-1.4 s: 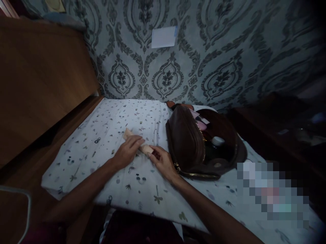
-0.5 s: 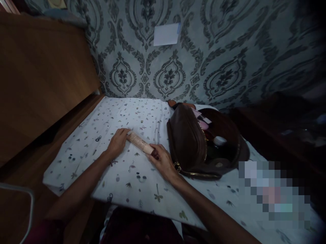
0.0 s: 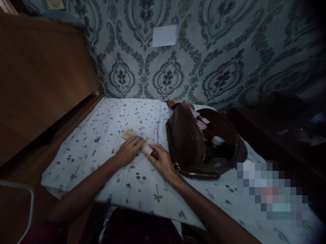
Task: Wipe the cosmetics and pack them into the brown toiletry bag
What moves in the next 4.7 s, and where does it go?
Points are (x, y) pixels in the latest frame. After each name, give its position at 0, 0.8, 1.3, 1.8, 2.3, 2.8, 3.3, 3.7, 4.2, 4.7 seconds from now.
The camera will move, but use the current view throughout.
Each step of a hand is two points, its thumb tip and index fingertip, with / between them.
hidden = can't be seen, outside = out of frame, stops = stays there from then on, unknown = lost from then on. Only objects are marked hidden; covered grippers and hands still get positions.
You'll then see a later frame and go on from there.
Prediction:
white wet wipe: hidden (151, 148) (140, 141) (130, 134) (130, 134) (130, 133) (137, 138) (143, 141) (151, 146) (131, 135)
left hand: (139, 146)/(147, 142) (144, 152)/(153, 148) (123, 136)/(129, 131) (127, 138)/(134, 132) (134, 143)/(142, 138) (129, 137)/(135, 130) (128, 137)/(135, 130) (127, 137)/(133, 129) (142, 153)/(155, 146) (129, 138)/(134, 130)
right hand: (148, 155)/(146, 147) (148, 153)/(148, 149) (148, 155)/(147, 148) (149, 154)/(148, 147) (148, 152)/(149, 150) (149, 149)/(149, 151) (151, 148)/(152, 153) (152, 146)/(151, 147) (153, 145)/(151, 150) (152, 146)/(151, 150)

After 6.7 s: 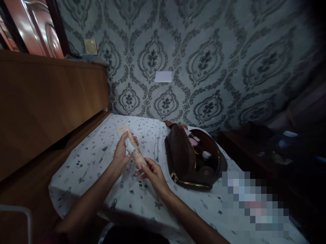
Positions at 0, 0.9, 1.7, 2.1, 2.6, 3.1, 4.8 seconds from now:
beige cosmetic tube: (133, 149) (145, 139) (220, 141) (211, 145) (201, 145) (199, 146) (202, 151)
white wet wipe: hidden (144, 161) (190, 158) (168, 157) (165, 163) (165, 168) hidden
right hand: (142, 164)/(139, 159) (148, 161)/(148, 153) (214, 146)/(208, 141) (207, 148)/(205, 144) (203, 151)/(201, 149) (194, 148)/(197, 139) (211, 141)/(211, 136)

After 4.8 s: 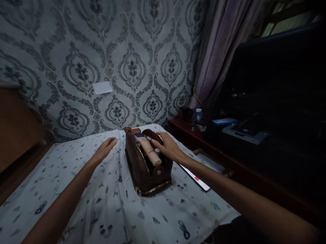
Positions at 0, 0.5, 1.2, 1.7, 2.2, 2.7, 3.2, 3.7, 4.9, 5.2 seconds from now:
right hand: (152, 140)/(153, 134) (153, 146)/(153, 136) (153, 144)/(153, 136) (157, 150)/(154, 137) (160, 146)/(156, 138) (160, 155)/(158, 144) (159, 156)/(155, 146) (144, 164)/(150, 148) (146, 163)/(145, 150) (146, 163)/(145, 150)

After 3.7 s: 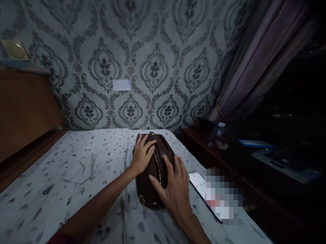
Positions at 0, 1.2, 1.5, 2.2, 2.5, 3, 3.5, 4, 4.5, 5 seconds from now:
left hand: (153, 147)/(156, 141) (145, 132)/(143, 132) unknown

